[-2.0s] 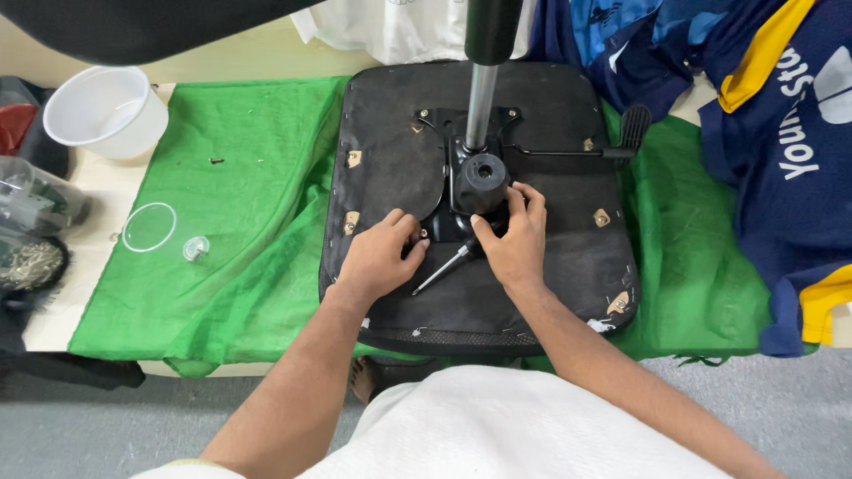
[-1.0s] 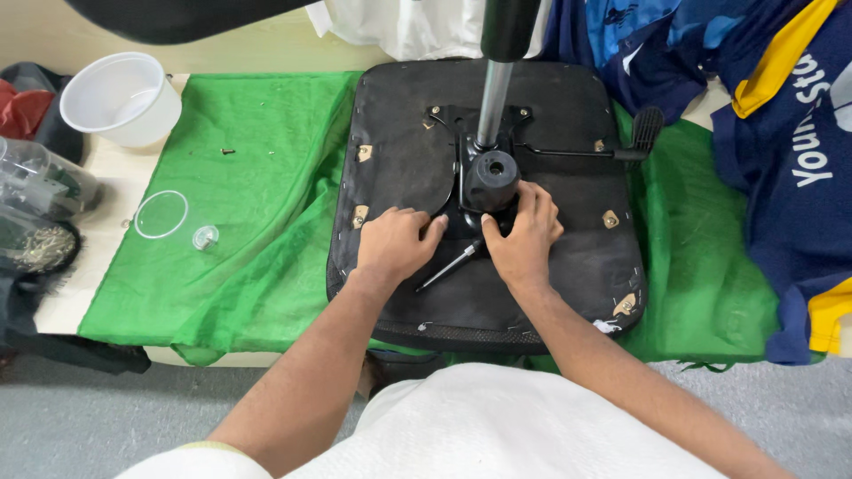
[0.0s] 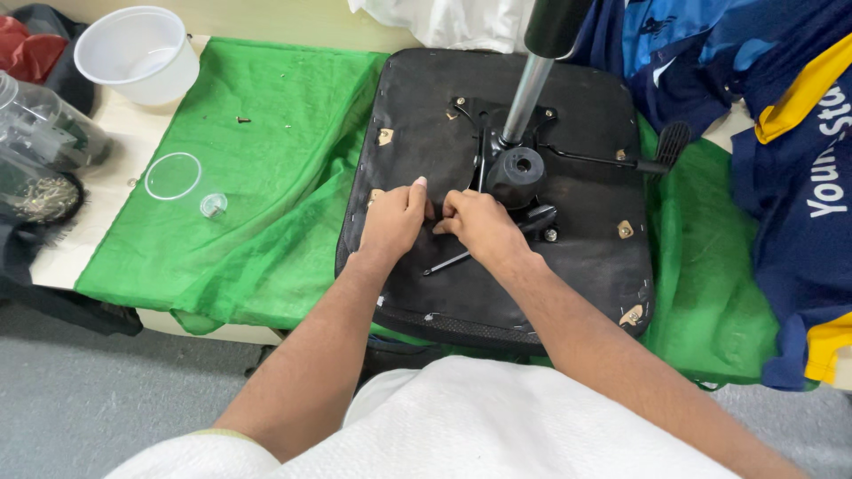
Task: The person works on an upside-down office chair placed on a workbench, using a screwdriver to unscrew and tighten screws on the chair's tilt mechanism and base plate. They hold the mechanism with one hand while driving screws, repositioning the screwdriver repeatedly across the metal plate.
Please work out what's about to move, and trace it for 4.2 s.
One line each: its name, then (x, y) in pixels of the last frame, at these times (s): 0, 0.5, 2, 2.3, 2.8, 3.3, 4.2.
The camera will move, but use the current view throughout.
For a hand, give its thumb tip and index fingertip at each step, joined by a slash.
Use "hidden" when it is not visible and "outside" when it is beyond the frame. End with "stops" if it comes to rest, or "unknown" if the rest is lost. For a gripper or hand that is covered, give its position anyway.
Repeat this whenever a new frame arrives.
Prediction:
left hand: (422, 183)/(426, 216) (433, 228)/(434, 214) (448, 220)/(439, 222) (452, 223)/(441, 217) (461, 221)/(442, 217) (453, 203)/(437, 222) (461, 223)/(445, 218)
right hand: (439, 227)/(449, 219) (454, 219)/(448, 214) (487, 191)/(532, 153) stops

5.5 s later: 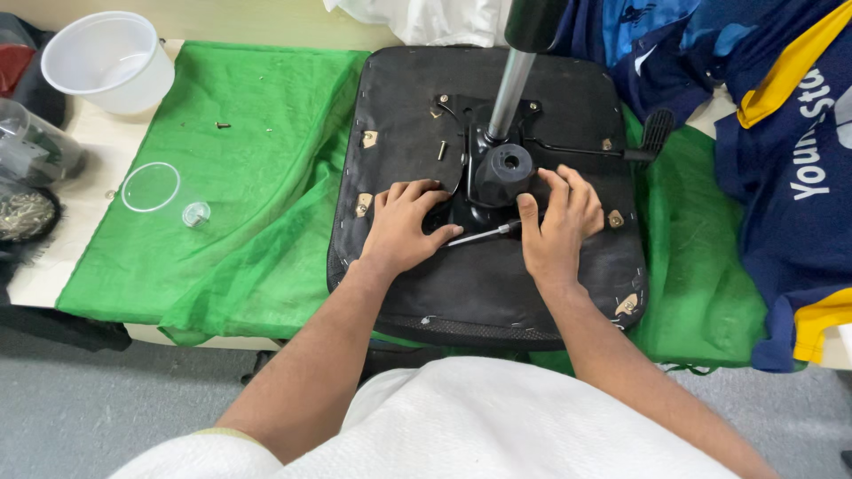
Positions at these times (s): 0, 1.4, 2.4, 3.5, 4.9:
black-handled screwdriver: (506, 229) (383, 176) (378, 164) (361, 163) (361, 176)
left hand: (457, 230)/(445, 196) (351, 211)/(340, 209) (367, 203)/(357, 203) (354, 212)/(350, 202) (355, 213)/(347, 203)
right hand: (526, 194)/(548, 172) (373, 177)/(399, 130) (358, 172)/(379, 120) (363, 158)/(348, 107) (359, 162)/(343, 119)

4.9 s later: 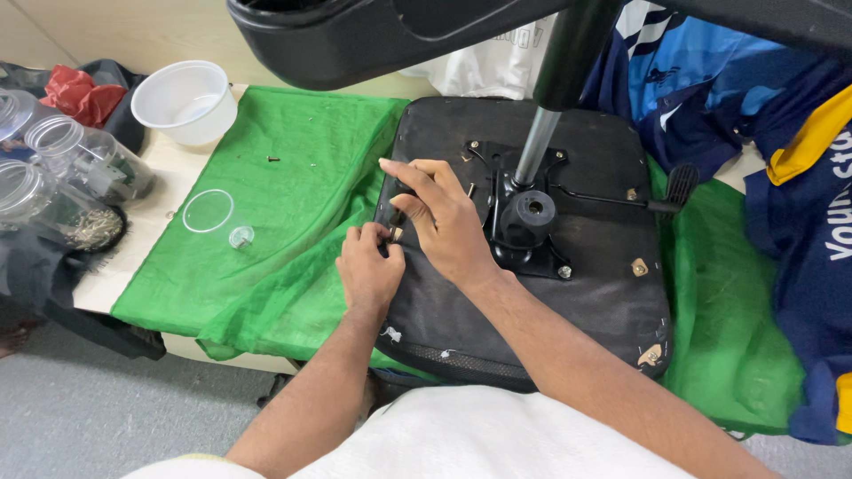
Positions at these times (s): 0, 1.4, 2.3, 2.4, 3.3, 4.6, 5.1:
black-handled screwdriver: (399, 210) (400, 209) (398, 214) (397, 214) (391, 207) (396, 216) (454, 194)
right hand: (399, 198)/(387, 160) (387, 211)/(376, 177) (391, 206)/(387, 168) (396, 202)/(389, 163) (388, 206)/(368, 168) (370, 210)/(362, 177) (462, 162)/(486, 125)

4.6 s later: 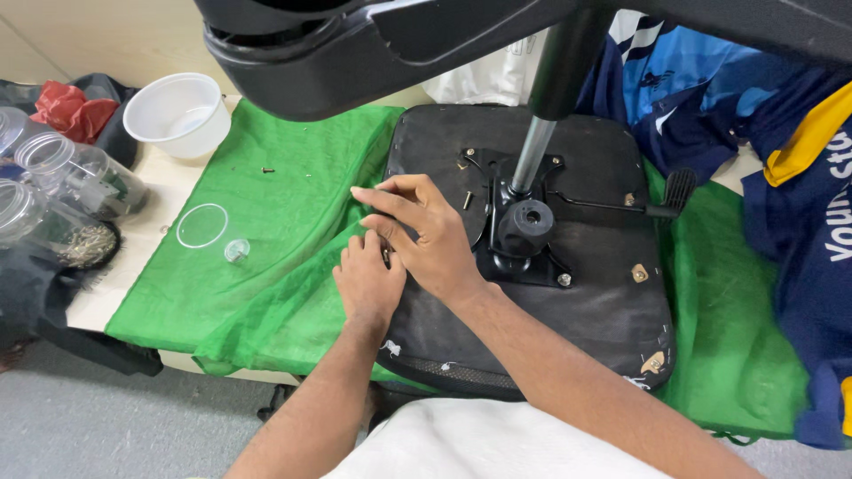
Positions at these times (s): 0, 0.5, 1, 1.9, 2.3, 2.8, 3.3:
black-handled screwdriver: (394, 229) (452, 205) (430, 237) (495, 266) stops
left hand: (393, 253)/(380, 248) (388, 250)/(382, 244) (395, 243)/(378, 248) (399, 253)/(382, 252) (396, 252)/(389, 251) (396, 248)/(394, 234) (439, 239)/(440, 227)
right hand: (367, 224)/(359, 191) (460, 172)/(484, 135) (418, 257)/(420, 206) (440, 282)/(432, 250) (440, 281)/(434, 250) (439, 283)/(434, 251) (451, 277)/(447, 245)

